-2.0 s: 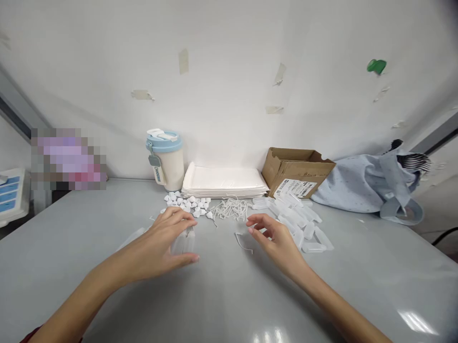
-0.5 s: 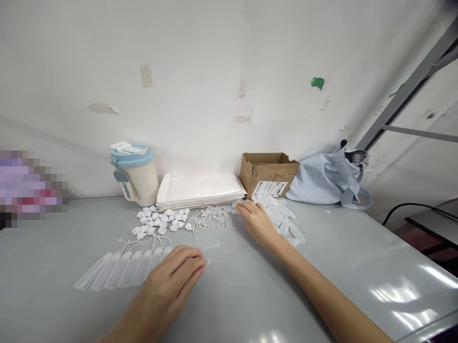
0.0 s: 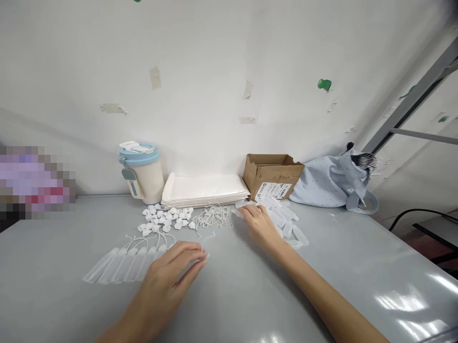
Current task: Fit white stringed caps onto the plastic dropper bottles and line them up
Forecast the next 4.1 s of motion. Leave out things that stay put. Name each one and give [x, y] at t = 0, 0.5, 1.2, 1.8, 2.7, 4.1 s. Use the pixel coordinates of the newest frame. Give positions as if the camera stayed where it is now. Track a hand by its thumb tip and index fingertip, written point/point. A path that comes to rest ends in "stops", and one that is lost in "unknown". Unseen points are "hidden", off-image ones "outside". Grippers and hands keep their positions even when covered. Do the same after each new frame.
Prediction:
white stringed cap: [206, 255] [206, 253] [205, 256] [208, 252] [213, 254] [182, 243]
translucent dropper bottle: [243, 207] [217, 256] [212, 263] [212, 268] [216, 274] [180, 257]
left hand: [201, 261]/[207, 262] [200, 257]/[203, 261] [198, 263]/[206, 263] [202, 264]/[210, 261] [216, 284]/[215, 252] [177, 269]/[186, 245]
right hand: [252, 219]/[237, 214] [216, 264]/[209, 248] [215, 270]/[203, 254] [209, 266]/[209, 253] [217, 250]/[204, 260] [212, 252]/[217, 249]

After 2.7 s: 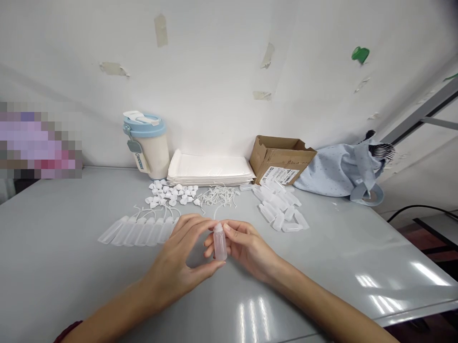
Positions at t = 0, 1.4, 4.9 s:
white stringed cap: [218, 228] [187, 216] hidden
translucent dropper bottle: [220, 245] [185, 229] hidden
left hand: [219, 253]/[220, 226] [182, 238]/[190, 219] [184, 244]/[197, 235]
right hand: [222, 224]/[209, 233] [218, 226]/[221, 224] [230, 208]/[223, 207]

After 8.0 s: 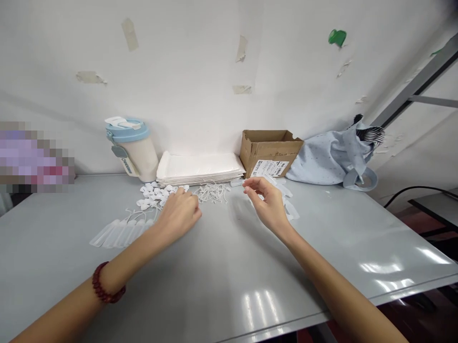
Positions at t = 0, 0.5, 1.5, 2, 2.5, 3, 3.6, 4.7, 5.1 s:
white stringed cap: hidden hidden hidden [196, 195] [198, 220] [217, 244] [215, 234] [197, 224] [200, 228]
translucent dropper bottle: hidden hidden hidden hidden hidden hidden [247, 183] [210, 224] [207, 236]
left hand: [193, 205]/[192, 213] [184, 202]/[189, 202] unknown
right hand: [248, 188]/[243, 186] [246, 189]/[242, 187] [246, 190]/[241, 188] [252, 184]/[247, 183] [250, 192]/[234, 184] [248, 191]/[233, 184] [244, 191]/[233, 191] [210, 226]/[214, 221] [200, 241]/[206, 235]

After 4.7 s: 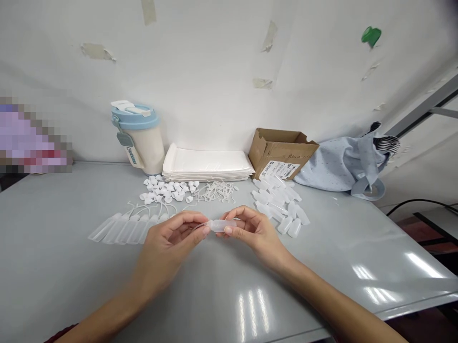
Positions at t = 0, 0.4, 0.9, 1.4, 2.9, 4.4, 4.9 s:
white stringed cap: [210, 225] [212, 230] [213, 228] [216, 229] [219, 225] [191, 216] [190, 218]
translucent dropper bottle: [223, 226] [220, 239] [218, 243] [218, 246] [217, 243] [189, 230] [188, 231]
left hand: [211, 229]/[207, 223] [210, 230]/[209, 223] [213, 235]/[214, 233] [208, 238]/[215, 226] [214, 247]/[222, 223] [185, 239]/[194, 214] [185, 240]/[192, 217]
right hand: [225, 229]/[227, 223] [214, 245]/[218, 237] [219, 240]/[210, 240] [223, 237]/[214, 249] [220, 234]/[210, 228] [194, 293]/[192, 231] [193, 294]/[191, 234]

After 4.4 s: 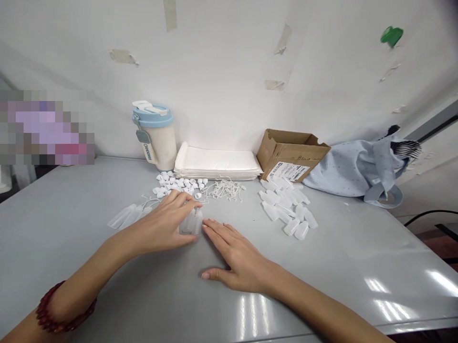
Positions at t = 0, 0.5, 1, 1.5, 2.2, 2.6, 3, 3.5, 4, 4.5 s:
left hand: [193, 233]/[202, 210] [193, 234]/[201, 212] [195, 236]/[200, 214] [199, 240]/[203, 213] [198, 237]/[203, 214] [197, 238]/[203, 213] [197, 238]/[203, 214] [197, 235]/[201, 215] [198, 240]/[201, 211] [203, 234]/[203, 206]
right hand: [200, 284]/[200, 226] [200, 285]/[199, 228] [199, 286]/[199, 230] [203, 277]/[204, 229] [209, 268]/[207, 226] [208, 268]/[207, 226] [208, 269]/[206, 227] [203, 284]/[199, 234] [203, 284]/[198, 235] [211, 269]/[206, 228]

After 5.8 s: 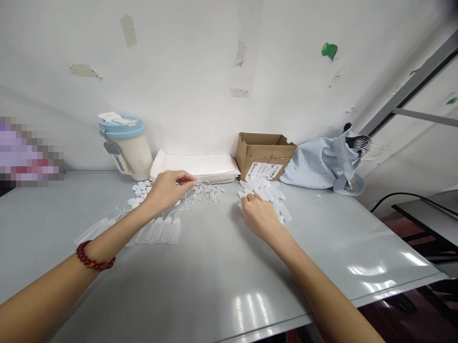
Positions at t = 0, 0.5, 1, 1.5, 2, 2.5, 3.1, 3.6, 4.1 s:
white stringed cap: [196, 182] [198, 201] [207, 216] [207, 217] [208, 217] [203, 223] [189, 222] stops
translucent dropper bottle: [244, 198] [215, 220] [209, 229] [209, 230] [208, 230] [202, 236] [186, 234] [183, 231] [182, 233]
left hand: [198, 179]/[195, 182] [198, 202]/[199, 204] [200, 218]/[207, 218] [198, 223]/[209, 219] [209, 237]/[211, 218] [203, 244]/[206, 226] [189, 243]/[189, 226] [186, 239]/[186, 223] [184, 242]/[186, 223]
right hand: [247, 210]/[245, 209] [213, 220]/[214, 212] [206, 230]/[208, 213] [205, 226]/[208, 217] [206, 222]/[210, 218] [199, 229]/[203, 224] [187, 251]/[185, 227] [183, 261]/[184, 230] [183, 267]/[183, 234]

